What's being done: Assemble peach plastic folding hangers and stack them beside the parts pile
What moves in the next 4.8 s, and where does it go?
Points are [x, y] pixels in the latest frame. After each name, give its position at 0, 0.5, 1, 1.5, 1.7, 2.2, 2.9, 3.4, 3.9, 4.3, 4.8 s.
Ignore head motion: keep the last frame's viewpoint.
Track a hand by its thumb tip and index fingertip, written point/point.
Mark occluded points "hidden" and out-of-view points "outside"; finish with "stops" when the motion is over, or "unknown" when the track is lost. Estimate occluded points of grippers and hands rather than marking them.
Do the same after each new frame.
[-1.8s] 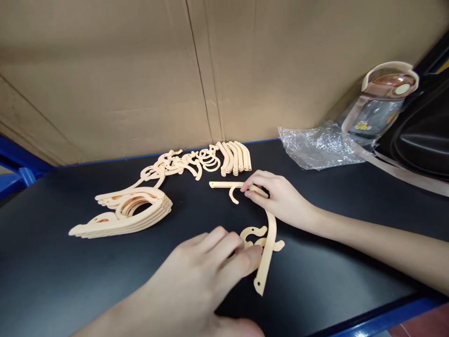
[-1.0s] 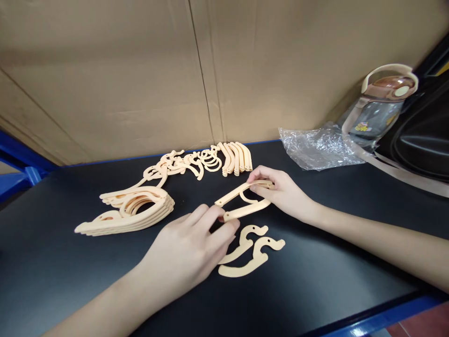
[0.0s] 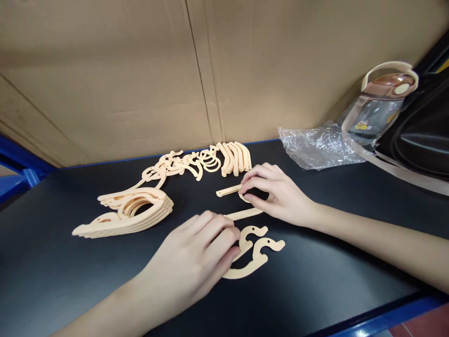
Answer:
peach folding hanger body with hook: [247, 201] [248, 201] [246, 203] [246, 204] [246, 204] [247, 204] [249, 208] [250, 210] stops
peach curved hanger extension arm: [243, 243] [241, 237] [230, 244] [209, 224] [208, 216] [208, 228] [213, 226] [215, 231] [215, 235] [210, 228] [235, 210]
left hand: [235, 248]/[239, 242] [225, 250]/[245, 241] [210, 233]/[229, 233] [231, 218]/[199, 237] [221, 210]/[204, 228] [228, 229]/[203, 241] [228, 231]/[207, 238] [229, 233]/[209, 238] [228, 232]/[212, 235] [219, 231]/[214, 233] [219, 232]/[234, 231]
right hand: [246, 195]/[242, 195] [243, 226]/[238, 221] [245, 228]/[245, 221] [244, 225]/[248, 218] [247, 224]/[247, 219] [247, 224]/[249, 219] [248, 231]/[254, 223] [250, 234]/[250, 226] [248, 234]/[250, 224] [251, 238]/[249, 223] [250, 226]/[231, 185]

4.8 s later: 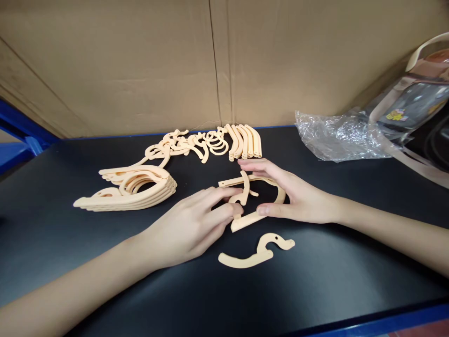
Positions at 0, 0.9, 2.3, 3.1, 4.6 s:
peach folding hanger body with hook: [260, 198] [244, 192] [213, 208] [205, 215] [205, 203]
peach curved hanger extension arm: [242, 196] hidden [225, 190] [225, 192] [220, 194]
peach curved hanger extension arm: [260, 254] [260, 254] [260, 254] [260, 254] [257, 222]
left hand: [224, 217]/[239, 217] [217, 199]/[221, 193] [211, 192]/[220, 202] [211, 192]/[223, 199] [234, 240]/[240, 240]
right hand: [257, 214]/[240, 168] [258, 186]/[259, 190] [258, 222]/[251, 221] [261, 279]/[249, 272] [251, 216]/[249, 207]

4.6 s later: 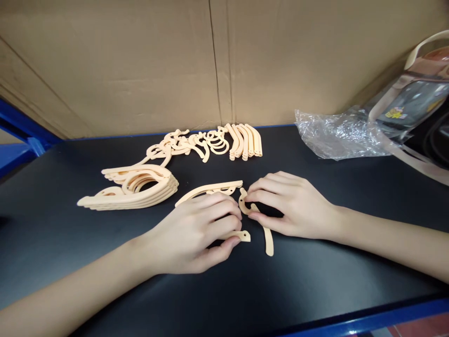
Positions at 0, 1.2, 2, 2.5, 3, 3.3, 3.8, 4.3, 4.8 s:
peach folding hanger body with hook: [207, 201] [201, 191] [201, 196] [204, 198] [205, 194] [211, 192] [216, 199] [220, 207] [224, 217]
peach curved hanger extension arm: [221, 192] [214, 181] [219, 186] [223, 188] [223, 184] [221, 176] [226, 171] [227, 171] [227, 176]
peach curved hanger extension arm: [258, 219] [262, 198] [256, 218] [264, 223] [262, 226] [246, 204] [259, 215] [258, 217] [246, 242]
left hand: [236, 237]/[242, 237] [233, 219]/[236, 214] [236, 223]/[235, 220] [239, 229]/[237, 226] [236, 227]/[238, 225] [233, 234]/[246, 231] [238, 245]/[251, 238] [225, 200]/[228, 165] [224, 196]/[227, 189]
right hand: [252, 213]/[250, 205] [256, 202]/[255, 199] [255, 229]/[255, 213] [260, 237]/[252, 214] [259, 234]/[262, 218] [258, 218]/[250, 198] [257, 211]/[260, 206] [256, 210]/[257, 208] [266, 299]/[253, 242]

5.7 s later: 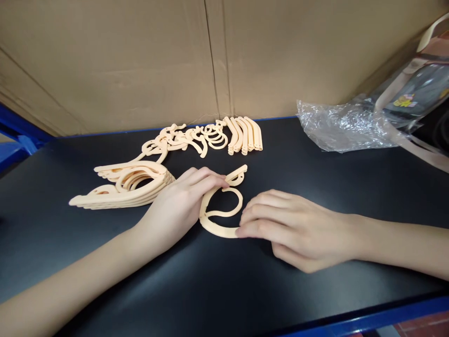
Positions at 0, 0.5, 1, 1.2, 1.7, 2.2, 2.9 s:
peach folding hanger body with hook: [224, 208] [239, 208] [260, 213] [260, 216] [251, 215] [249, 215] [254, 219]
peach curved hanger extension arm: [234, 180] [237, 183] [238, 201] [236, 211] [233, 221] [233, 224] [238, 230]
peach curved hanger extension arm: [251, 211] [253, 197] [253, 191] [247, 196] [236, 200] hidden hidden
left hand: [214, 190]/[229, 189] [218, 197]/[235, 190] [231, 214]/[240, 187] [238, 227]/[243, 185] [240, 239]/[245, 189] [240, 237]/[249, 193] [244, 240]/[259, 199]
right hand: [270, 237]/[242, 239] [268, 198]/[260, 200] [262, 187]/[263, 191] [259, 192]/[258, 192] [256, 220]/[255, 210] [256, 242]/[247, 220] [254, 220]/[253, 200]

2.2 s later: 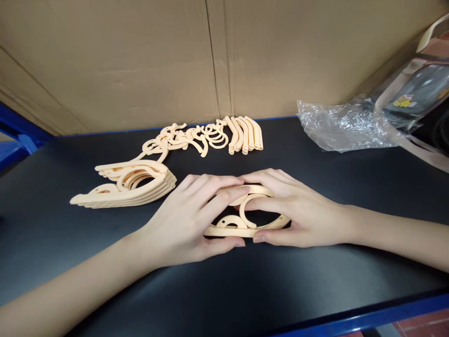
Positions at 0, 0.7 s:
left hand: [240, 236]/[249, 191] [244, 238]/[259, 198]
right hand: [256, 240]/[247, 219] [254, 218]/[253, 199]

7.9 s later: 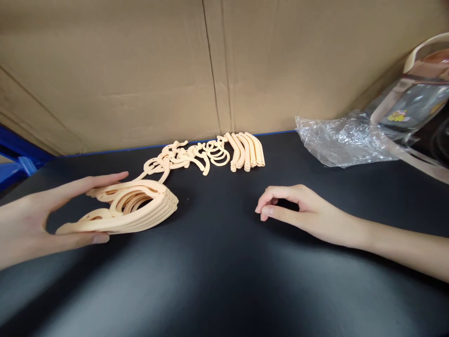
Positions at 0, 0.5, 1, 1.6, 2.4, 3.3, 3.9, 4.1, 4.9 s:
peach curved hanger extension arm: [204, 161] [204, 161] [204, 161] [205, 157] [221, 177] [257, 233] [256, 230] [256, 230] [253, 227]
peach curved hanger extension arm: [194, 161] [194, 161] [194, 161] [193, 159] [200, 178] [242, 229] [240, 228] [240, 226] [238, 222]
peach curved hanger extension arm: hidden hidden hidden hidden [181, 167] [181, 167] [181, 160] [176, 155] [190, 156]
right hand: [264, 213]/[261, 218] [264, 212]/[261, 218] [264, 213]/[261, 218] [266, 215]/[262, 221] [262, 217]/[259, 222] [236, 199]/[227, 196] [192, 177]/[184, 174] [187, 173]/[165, 161] unknown

